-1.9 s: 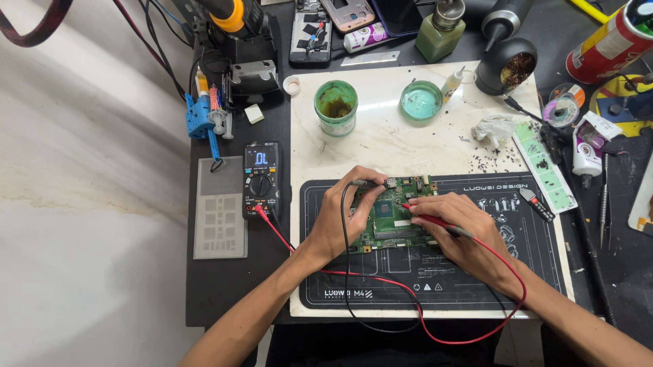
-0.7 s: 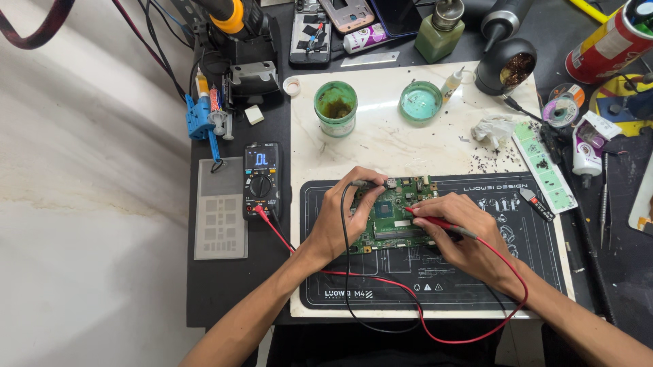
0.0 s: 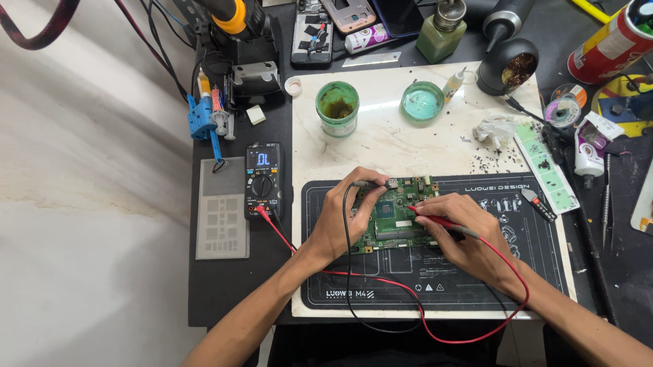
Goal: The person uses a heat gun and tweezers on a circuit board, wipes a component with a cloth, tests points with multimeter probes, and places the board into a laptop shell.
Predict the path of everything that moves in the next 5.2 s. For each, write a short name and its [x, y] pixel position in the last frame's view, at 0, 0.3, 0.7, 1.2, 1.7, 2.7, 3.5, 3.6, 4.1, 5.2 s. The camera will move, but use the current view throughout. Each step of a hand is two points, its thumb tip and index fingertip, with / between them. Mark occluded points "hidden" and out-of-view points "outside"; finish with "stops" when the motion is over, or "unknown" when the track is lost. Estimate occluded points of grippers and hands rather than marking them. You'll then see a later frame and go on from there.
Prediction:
red multimeter probe: [440, 220] [440, 220] [440, 222] [440, 221] [438, 223] [384, 234] stops
black multimeter probe: [371, 183] [371, 184] [371, 182] [333, 175] [334, 175] stops
left hand: [382, 191]/[382, 181] [381, 191]/[382, 182] [379, 189]/[380, 179] [348, 183]/[347, 178] stops
right hand: [422, 224]/[420, 211] [422, 224]/[420, 211] [422, 224]/[421, 211] [422, 223]/[419, 210] [421, 224]/[418, 211] [367, 240]/[364, 227] stops

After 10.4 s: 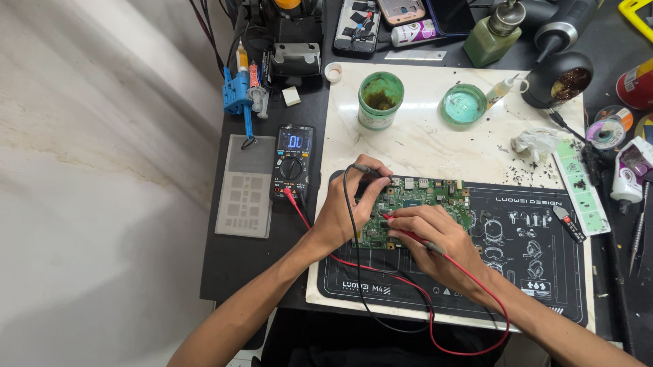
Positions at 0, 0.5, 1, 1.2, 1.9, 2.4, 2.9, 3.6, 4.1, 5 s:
red multimeter probe: [411, 234] [411, 234] [411, 238] [410, 241] [408, 242] [408, 242] [409, 243] [508, 233] [504, 233] [510, 232]
black multimeter probe: [371, 171] [370, 171] [369, 171] [369, 171] [369, 171] [368, 171] [369, 171] [366, 169] [411, 175] [446, 188]
left hand: [386, 181]/[383, 176] [385, 181]/[382, 175] [385, 181]/[382, 176] [384, 180]/[382, 175] [384, 181]/[382, 176] [383, 181]/[381, 175] [384, 181]/[382, 176] [383, 177]/[384, 171] [425, 187]/[429, 180] [456, 198]/[459, 192]
right hand: [395, 239]/[394, 225] [395, 239]/[393, 226] [393, 241]/[393, 230] [391, 245]/[389, 231] [390, 247]/[383, 233] [391, 246]/[385, 233] [391, 245]/[387, 231] [483, 226]/[486, 216] stops

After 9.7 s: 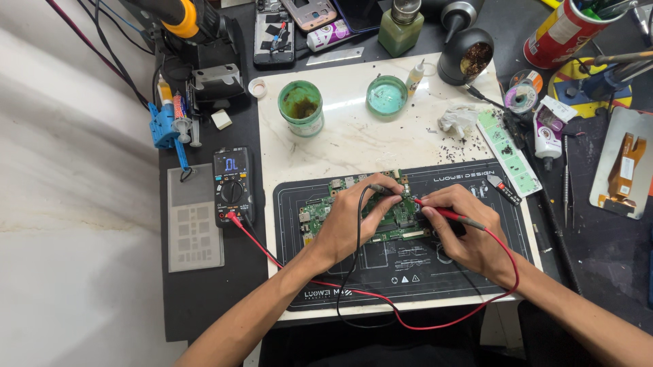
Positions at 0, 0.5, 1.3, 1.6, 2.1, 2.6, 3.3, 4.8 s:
right hand: [426, 212]/[427, 202] [426, 212]/[426, 203] [427, 218]/[429, 215] stops

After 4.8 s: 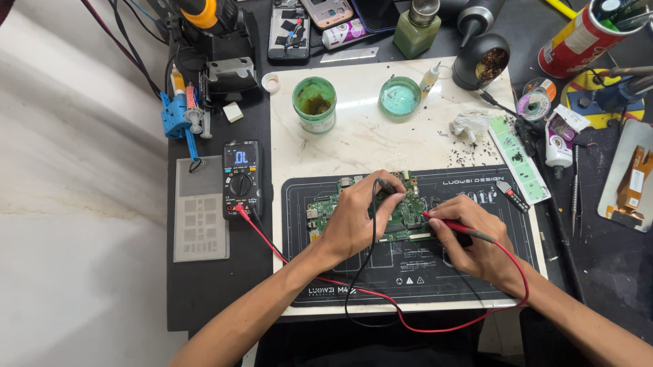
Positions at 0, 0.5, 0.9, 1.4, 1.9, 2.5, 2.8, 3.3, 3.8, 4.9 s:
red multimeter probe: [458, 226] [458, 227] [452, 229] [450, 229] [449, 230] [449, 229] [449, 229] [448, 226] [447, 225] [445, 231]
right hand: [434, 221]/[435, 215] [433, 222]/[435, 216] [428, 226]/[431, 215] [426, 228]/[428, 216] [425, 229]/[427, 217] [424, 229]/[426, 216] [425, 227]/[427, 215] [425, 224]/[429, 211] [425, 223]/[427, 210] [421, 228]/[423, 216]

